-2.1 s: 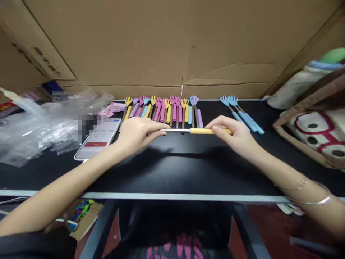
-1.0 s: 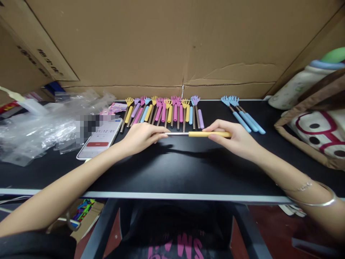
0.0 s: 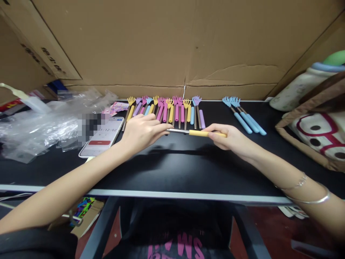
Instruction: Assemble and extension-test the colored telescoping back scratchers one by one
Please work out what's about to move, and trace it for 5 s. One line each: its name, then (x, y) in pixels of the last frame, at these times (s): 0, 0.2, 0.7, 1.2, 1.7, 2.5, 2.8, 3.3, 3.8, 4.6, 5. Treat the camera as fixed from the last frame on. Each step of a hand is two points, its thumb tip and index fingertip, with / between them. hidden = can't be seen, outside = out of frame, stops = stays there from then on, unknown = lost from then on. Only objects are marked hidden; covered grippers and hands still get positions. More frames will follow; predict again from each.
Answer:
yellow telescoping back scratcher: (187, 132) (186, 132) (186, 127) (189, 129) (189, 130) (189, 130) (188, 131) (188, 131) (192, 122) (191, 128) (191, 128)
left hand: (169, 130)/(170, 127) (169, 130)/(169, 127) (161, 125)/(157, 125) (163, 128)/(163, 126) (164, 126)/(165, 125) (167, 131)/(166, 131) (167, 131)/(165, 130) (167, 131)/(167, 130) (163, 118)/(164, 114) (166, 124)/(163, 125) (168, 126)/(162, 126)
right hand: (203, 134)/(203, 135) (202, 134)/(202, 136) (208, 128)/(208, 130) (210, 128)/(216, 130) (209, 129)/(220, 135) (207, 135)/(216, 132) (206, 134)/(218, 133) (206, 129)/(214, 133) (217, 122)/(222, 123) (212, 125)/(217, 127) (211, 126)/(217, 128)

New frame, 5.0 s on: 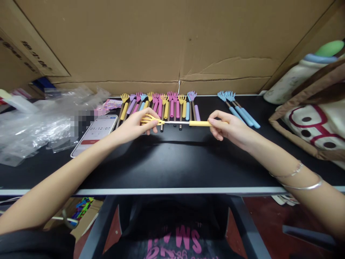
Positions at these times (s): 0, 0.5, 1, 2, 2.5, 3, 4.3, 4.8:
right hand: (206, 121)/(212, 123) (206, 126)/(213, 125) (206, 127)/(212, 126) (207, 120)/(211, 124) (205, 122)/(212, 121) (205, 124)/(213, 123) (202, 124)/(207, 128) (203, 129)/(209, 127)

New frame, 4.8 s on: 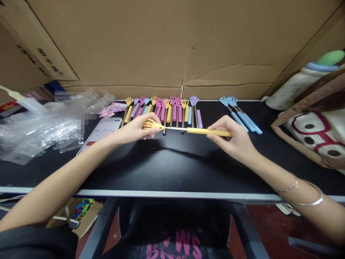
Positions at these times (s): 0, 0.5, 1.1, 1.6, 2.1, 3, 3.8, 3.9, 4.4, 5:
yellow telescoping back scratcher: (185, 129) (185, 129) (187, 130) (188, 128) (189, 133) (187, 142) stops
left hand: (163, 131)/(158, 128) (162, 130)/(158, 127) (162, 129)/(158, 125) (162, 132)/(159, 124) (159, 136)/(162, 127) (159, 144)/(163, 137) (156, 145)/(159, 136) stops
right hand: (205, 134)/(210, 132) (204, 132)/(211, 130) (203, 132)/(209, 135) (206, 133)/(208, 130) (209, 137)/(206, 133) (209, 143)/(206, 143) (217, 145)/(216, 145) stops

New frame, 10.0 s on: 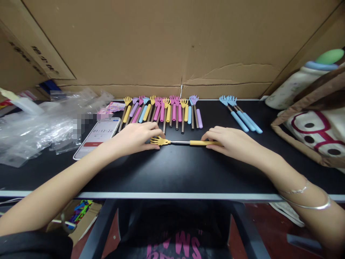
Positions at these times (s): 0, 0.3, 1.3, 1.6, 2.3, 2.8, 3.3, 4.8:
right hand: (208, 144)/(205, 143) (210, 143)/(207, 142) (218, 145)/(219, 143) (218, 145)/(219, 143) (217, 145)/(219, 143) (217, 146)/(219, 143) (217, 145)/(218, 143) (213, 141)/(214, 142)

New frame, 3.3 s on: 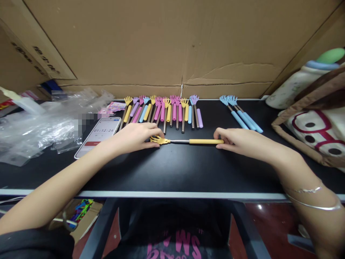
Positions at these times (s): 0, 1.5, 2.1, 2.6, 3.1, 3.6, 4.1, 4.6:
yellow telescoping back scratcher: (187, 142) (186, 140) (185, 139) (185, 140) (188, 123) (190, 132) (195, 125) (197, 124)
left hand: (159, 145)/(160, 138) (159, 141)/(160, 136) (159, 139)/(159, 136) (165, 142)/(162, 140) (148, 126)/(146, 125) (146, 137)/(141, 140) (131, 129)/(126, 132) (130, 126)/(120, 132)
right hand: (217, 145)/(219, 143) (213, 141)/(214, 141) (207, 140)/(206, 140) (202, 140)/(197, 138) (222, 126)/(222, 128) (226, 134)/(232, 140) (255, 132)/(259, 139) (262, 127)/(264, 130)

